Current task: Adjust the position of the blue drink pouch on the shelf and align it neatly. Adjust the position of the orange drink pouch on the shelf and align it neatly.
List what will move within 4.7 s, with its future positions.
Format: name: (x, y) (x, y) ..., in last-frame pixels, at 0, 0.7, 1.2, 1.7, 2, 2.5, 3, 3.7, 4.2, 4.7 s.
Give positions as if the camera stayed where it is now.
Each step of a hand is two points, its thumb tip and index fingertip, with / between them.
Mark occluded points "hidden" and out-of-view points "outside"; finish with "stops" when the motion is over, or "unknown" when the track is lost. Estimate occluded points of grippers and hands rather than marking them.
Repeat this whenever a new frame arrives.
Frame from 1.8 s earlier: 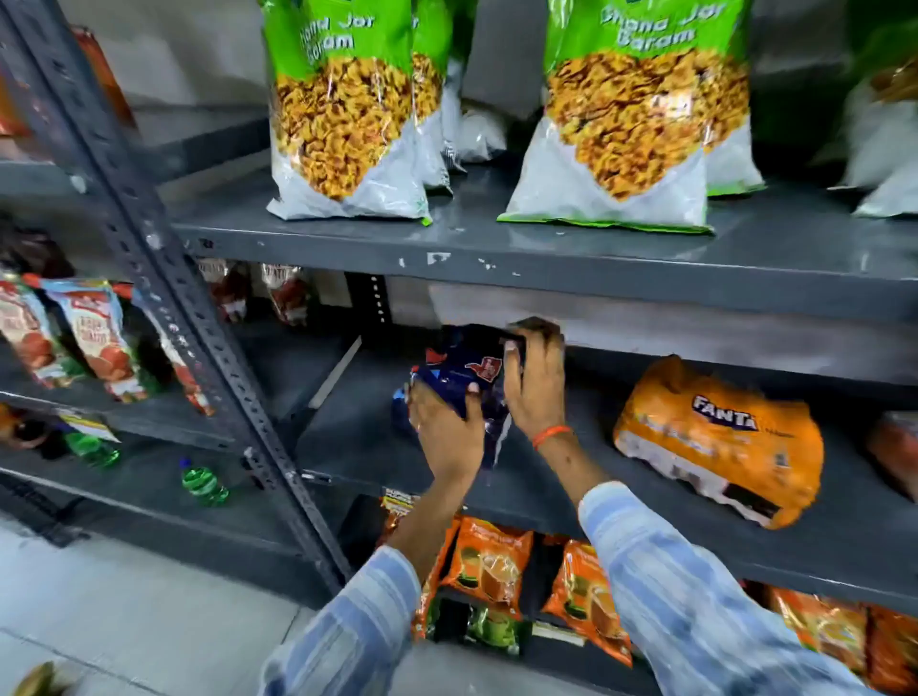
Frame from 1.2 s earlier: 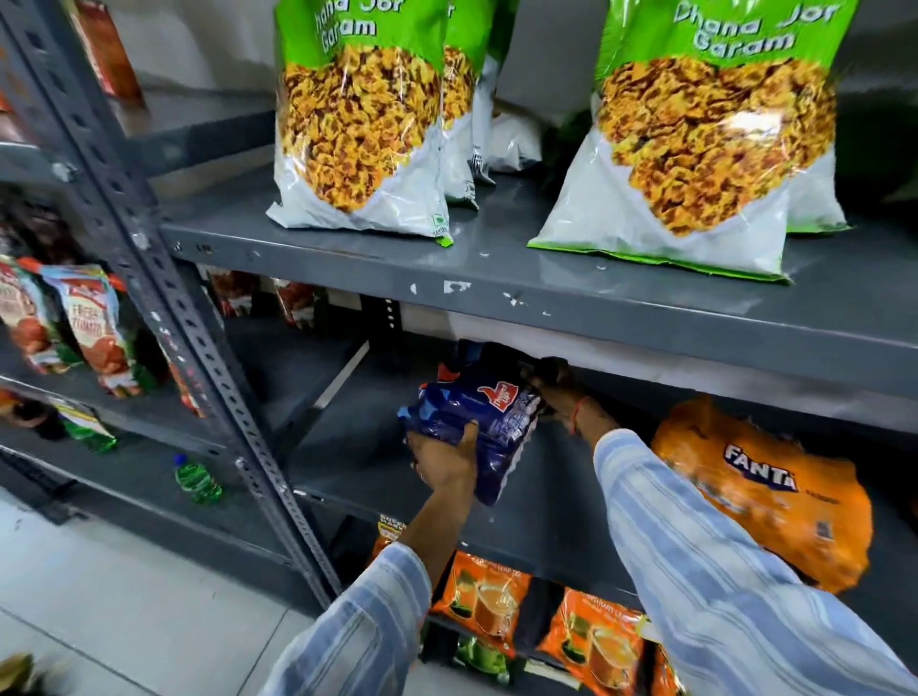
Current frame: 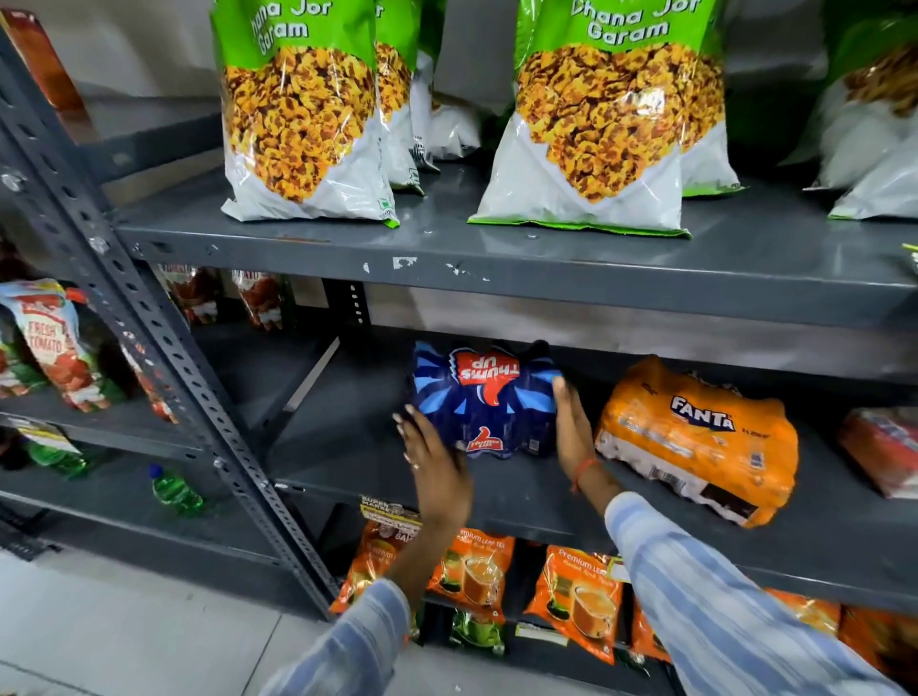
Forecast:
blue Thums Up bottle multipack: (485, 399) (487, 407) (476, 384) (497, 417) (489, 418) (490, 433) (501, 436) (492, 438) stops
orange Fanta bottle multipack: (699, 439) (699, 439) (699, 439) (699, 439) (699, 439) (699, 439) (699, 439) (704, 438) (703, 444) (719, 453)
left hand: (464, 444)/(414, 407) (479, 406)/(472, 404) (521, 420)/(427, 416) (471, 445)/(442, 387) (439, 430)/(423, 403) (428, 448)/(418, 425) (505, 451)/(427, 416) (711, 412)/(646, 416) (671, 487)/(613, 452) (907, 559)/(732, 485)
right hand: (554, 384)/(550, 394) (576, 428)/(533, 445) (564, 430)/(512, 449) (576, 389)/(568, 392) (576, 403)/(562, 404) (576, 439)/(584, 439) (604, 439)/(609, 425) (792, 505)/(777, 506) (780, 483)/(778, 450) (866, 428)/(796, 435)

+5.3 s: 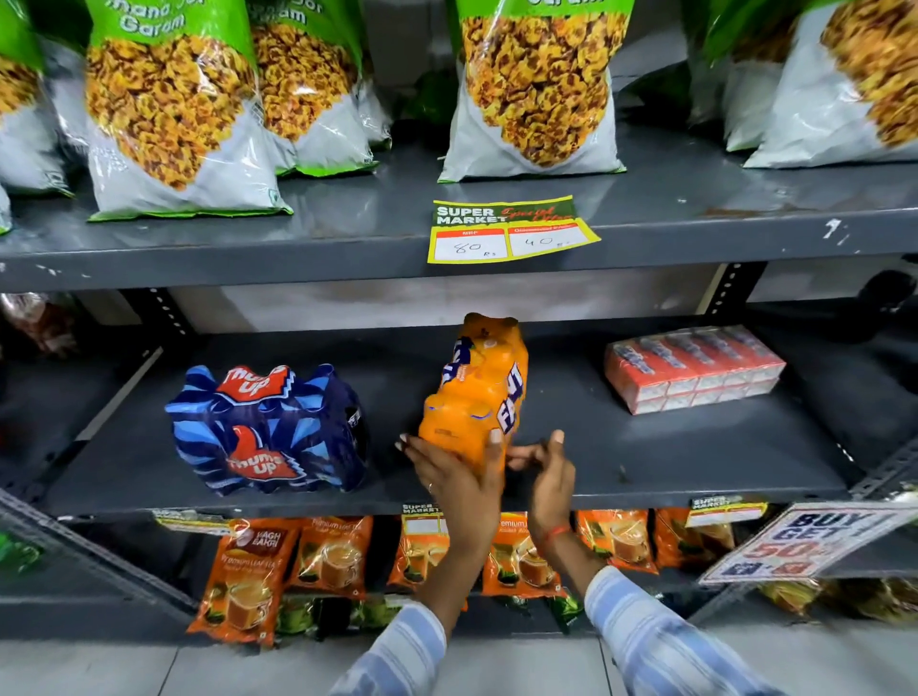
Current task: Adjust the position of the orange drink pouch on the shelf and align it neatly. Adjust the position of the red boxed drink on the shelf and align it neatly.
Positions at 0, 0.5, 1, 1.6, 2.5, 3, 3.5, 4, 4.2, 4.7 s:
orange Fanta bottle multipack: (476, 390) (468, 416) (460, 422) (450, 424) stops
red shrink-wrapped juice box pack: (693, 367) (693, 367) (693, 367) (671, 370) (640, 376) (622, 414) (628, 419) (615, 402) (611, 400) (619, 421)
left hand: (510, 427)/(411, 431) (439, 436)/(385, 395) (423, 436)/(375, 408) (646, 384)/(596, 343) (636, 413)/(610, 386) (634, 460)/(582, 426) (817, 471)/(666, 429) (715, 456)/(616, 440) (672, 464)/(615, 442) (598, 470)/(573, 454)
right hand: (555, 433)/(507, 459) (549, 399)/(555, 397) (543, 417)/(532, 415) (692, 360)/(715, 349) (714, 406)/(767, 384) (732, 418)/(760, 435) (813, 396)/(760, 429) (736, 445)/(684, 473) (739, 410)/(706, 430) (711, 380)/(704, 383)

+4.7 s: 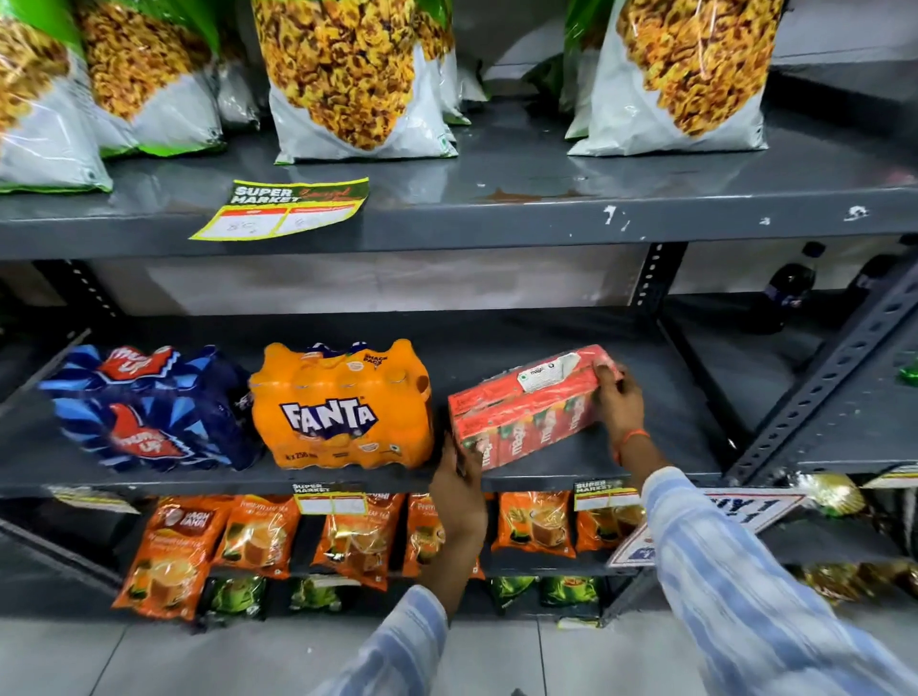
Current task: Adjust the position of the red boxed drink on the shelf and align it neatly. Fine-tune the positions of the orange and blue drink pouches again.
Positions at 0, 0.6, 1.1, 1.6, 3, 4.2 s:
red shrink-wrapped juice box pack: (532, 408) (528, 419) (536, 424) (575, 425) (585, 423) (585, 423)
left hand: (474, 452)/(457, 437) (450, 444)/(440, 442) (461, 447)/(456, 446) (497, 451)/(493, 445) (289, 425)/(272, 412) (297, 426)/(274, 410)
right hand: (596, 367)/(596, 370) (615, 404)/(607, 402) (628, 413)/(619, 412) (665, 411)/(654, 411) (391, 400)/(414, 394) (387, 394)/(433, 388)

